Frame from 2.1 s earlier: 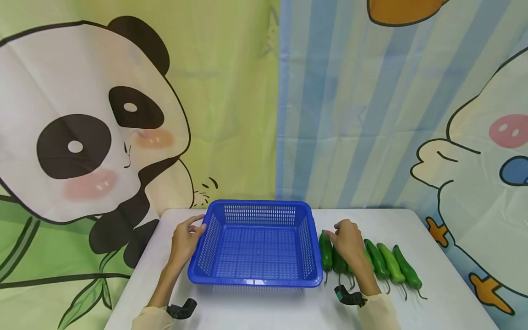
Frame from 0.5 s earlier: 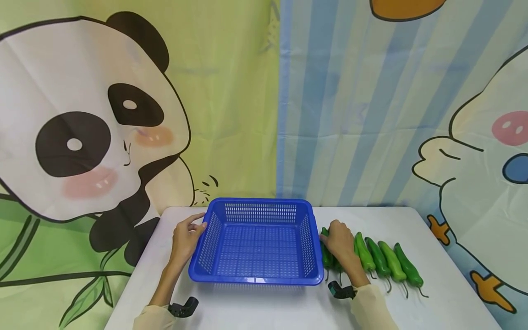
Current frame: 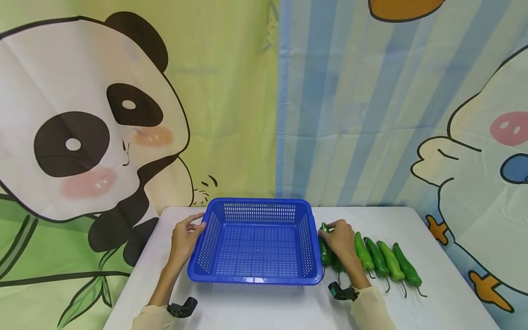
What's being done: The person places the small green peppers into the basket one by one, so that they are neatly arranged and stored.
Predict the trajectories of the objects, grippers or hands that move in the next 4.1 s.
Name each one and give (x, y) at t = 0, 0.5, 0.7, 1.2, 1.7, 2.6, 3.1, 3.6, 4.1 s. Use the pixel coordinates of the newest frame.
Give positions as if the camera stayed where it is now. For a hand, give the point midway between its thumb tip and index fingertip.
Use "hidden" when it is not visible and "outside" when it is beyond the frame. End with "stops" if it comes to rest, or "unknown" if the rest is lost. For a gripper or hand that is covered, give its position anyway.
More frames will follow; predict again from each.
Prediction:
small green pepper: (325, 246) (327, 241) (328, 239) (331, 236) (334, 234) (330, 232) (327, 232) (324, 233) (320, 234)
right hand: (323, 230) (325, 225) (327, 224) (331, 223) (333, 220) (329, 217) (326, 218) (321, 219) (317, 218)

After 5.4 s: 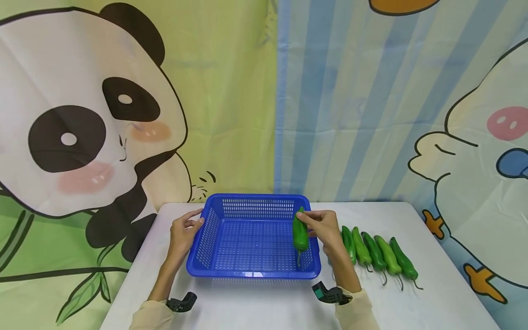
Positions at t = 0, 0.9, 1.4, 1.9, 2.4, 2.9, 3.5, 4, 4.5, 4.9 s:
small green pepper: (300, 231) (287, 234) (279, 234) (270, 233) (262, 232) (255, 232) (251, 230) (243, 228) (237, 228) (233, 229)
right hand: (298, 214) (286, 217) (278, 217) (267, 217) (259, 217) (253, 216) (249, 215) (241, 213) (233, 213) (231, 215)

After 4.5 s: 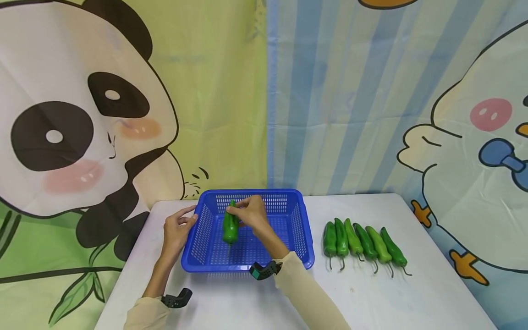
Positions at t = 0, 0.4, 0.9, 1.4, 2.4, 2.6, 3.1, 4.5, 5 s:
small green pepper: (231, 224) (228, 225) (222, 226) (220, 227) (216, 230) (217, 233) (214, 236) stops
right hand: (227, 209) (225, 211) (221, 212) (219, 214) (217, 218) (218, 221) (217, 226) (224, 218) (230, 216)

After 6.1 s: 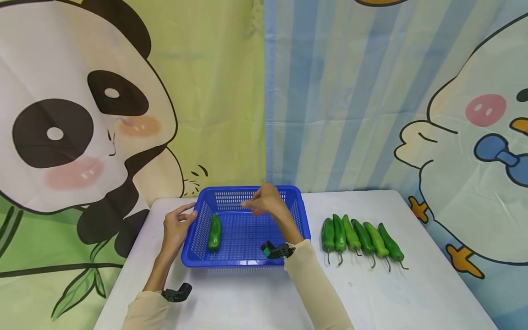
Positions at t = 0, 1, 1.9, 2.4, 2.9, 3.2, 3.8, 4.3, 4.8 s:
right hand: (243, 206) (266, 202) (297, 199) (313, 202) (323, 211) (327, 217) (328, 223) (325, 226) (322, 229)

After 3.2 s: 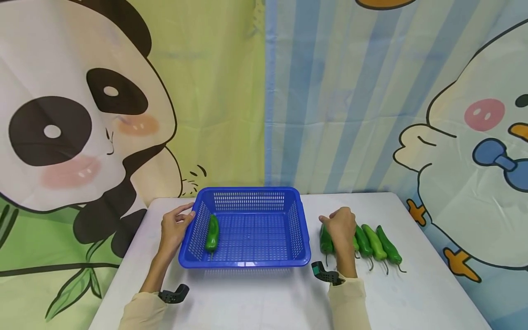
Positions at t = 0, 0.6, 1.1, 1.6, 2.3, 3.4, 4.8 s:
small green pepper: (326, 237) (326, 237) (322, 234) (318, 232) (317, 229) (318, 225) (318, 217)
right hand: (325, 218) (326, 225) (323, 227) (320, 231) (320, 228) (319, 222) (321, 214)

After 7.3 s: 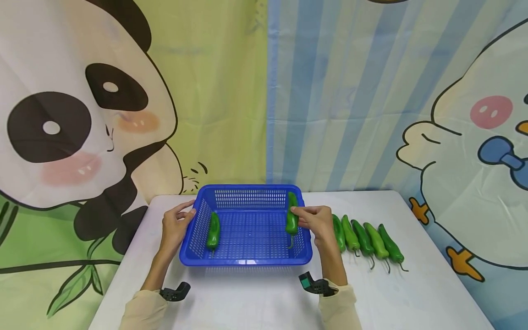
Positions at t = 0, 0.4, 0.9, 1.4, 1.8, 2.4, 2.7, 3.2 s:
small green pepper: (292, 214) (285, 214) (277, 215) (268, 217) (263, 218) (256, 220) (254, 221) (248, 221)
right hand: (294, 211) (287, 211) (278, 212) (269, 214) (263, 215) (256, 218) (253, 218) (248, 217)

